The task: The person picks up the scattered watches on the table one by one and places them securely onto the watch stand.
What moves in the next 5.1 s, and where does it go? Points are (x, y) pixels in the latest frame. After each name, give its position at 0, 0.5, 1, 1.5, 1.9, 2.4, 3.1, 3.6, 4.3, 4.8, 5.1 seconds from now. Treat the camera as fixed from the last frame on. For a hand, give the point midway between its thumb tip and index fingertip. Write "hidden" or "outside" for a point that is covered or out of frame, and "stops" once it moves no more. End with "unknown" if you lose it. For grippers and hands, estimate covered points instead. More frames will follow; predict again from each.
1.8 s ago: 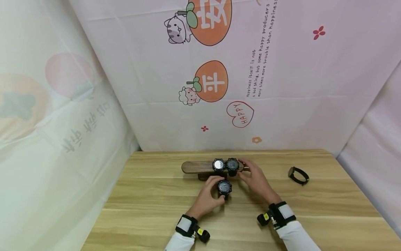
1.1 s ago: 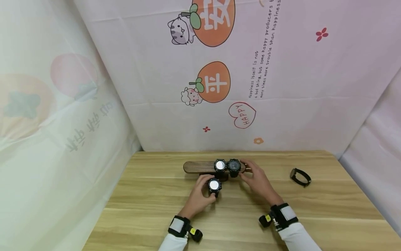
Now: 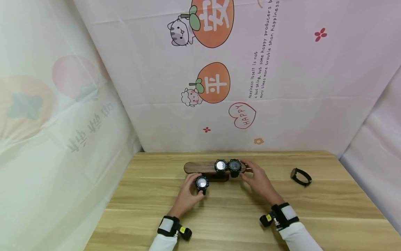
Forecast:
chunky black digital watch: (202, 183) (198, 183) (193, 182) (190, 181) (186, 181) (183, 180) (179, 176) (179, 171) (183, 168) (184, 168) (186, 168)
left hand: (206, 183) (202, 183) (197, 182) (194, 182) (191, 181) (188, 180) (183, 176) (184, 171) (187, 168) (188, 167) (190, 167)

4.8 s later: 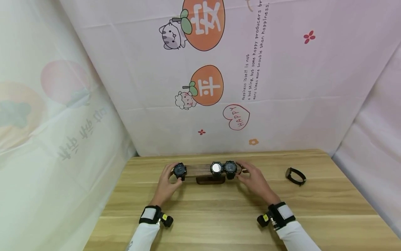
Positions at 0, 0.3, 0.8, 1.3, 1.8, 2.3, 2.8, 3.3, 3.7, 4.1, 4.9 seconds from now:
chunky black digital watch: (180, 171) (181, 171) (183, 171) (185, 170) (188, 170) (190, 171) (194, 170) (195, 171) (197, 170) (200, 170) (202, 169)
left hand: (184, 170) (186, 170) (187, 170) (189, 169) (192, 170) (194, 170) (198, 170) (199, 170) (201, 170) (203, 169) (206, 169)

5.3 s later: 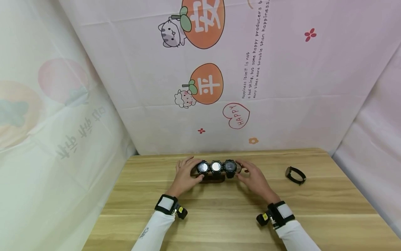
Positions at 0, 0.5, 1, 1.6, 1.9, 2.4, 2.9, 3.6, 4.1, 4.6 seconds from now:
slim black analog watch: (295, 175) (295, 175) (295, 175) (295, 175) (295, 175) (293, 174) (291, 172) (287, 174) (283, 175) (279, 176)
left hand: (207, 167) (206, 168) (200, 169) (189, 172) (186, 174) (186, 177) (192, 185) (196, 187) (200, 187) (203, 187)

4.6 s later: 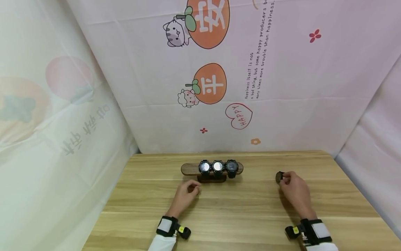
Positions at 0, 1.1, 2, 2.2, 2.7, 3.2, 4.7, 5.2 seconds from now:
slim black analog watch: (281, 177) (266, 179) (259, 180) (257, 180) (249, 182) (242, 185) (232, 185) (229, 185)
left hand: (204, 187) (214, 187) (223, 189) (225, 188) (229, 186) (231, 185) stops
right hand: (287, 179) (273, 181) (267, 179) (265, 180) (257, 182) (250, 185) (239, 185) (237, 186)

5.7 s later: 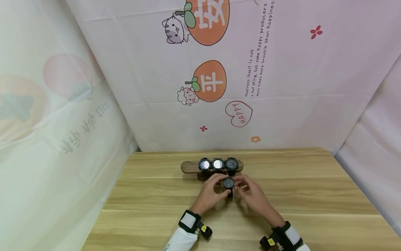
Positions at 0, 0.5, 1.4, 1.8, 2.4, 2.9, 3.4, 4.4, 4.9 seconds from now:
slim black analog watch: (229, 184) (227, 184) (220, 184) (214, 183) (208, 181) (203, 180) (199, 180) (189, 178) (183, 177)
left hand: (233, 184) (232, 183) (225, 183) (219, 182) (213, 181) (208, 180) (204, 179) (194, 177) (189, 176)
right hand: (238, 183) (250, 169) (243, 165) stops

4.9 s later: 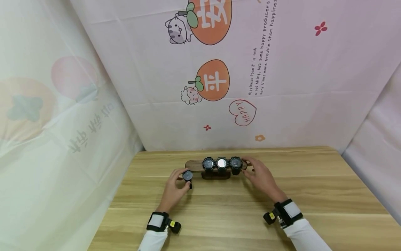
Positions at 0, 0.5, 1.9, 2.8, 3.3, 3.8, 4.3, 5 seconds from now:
slim black analog watch: (187, 176) (185, 174) (184, 167) (188, 166) (190, 166) (193, 165) (197, 165) (198, 165)
left hand: (193, 175) (190, 174) (189, 166) (193, 165) (194, 165) (198, 165) (201, 165) (203, 165)

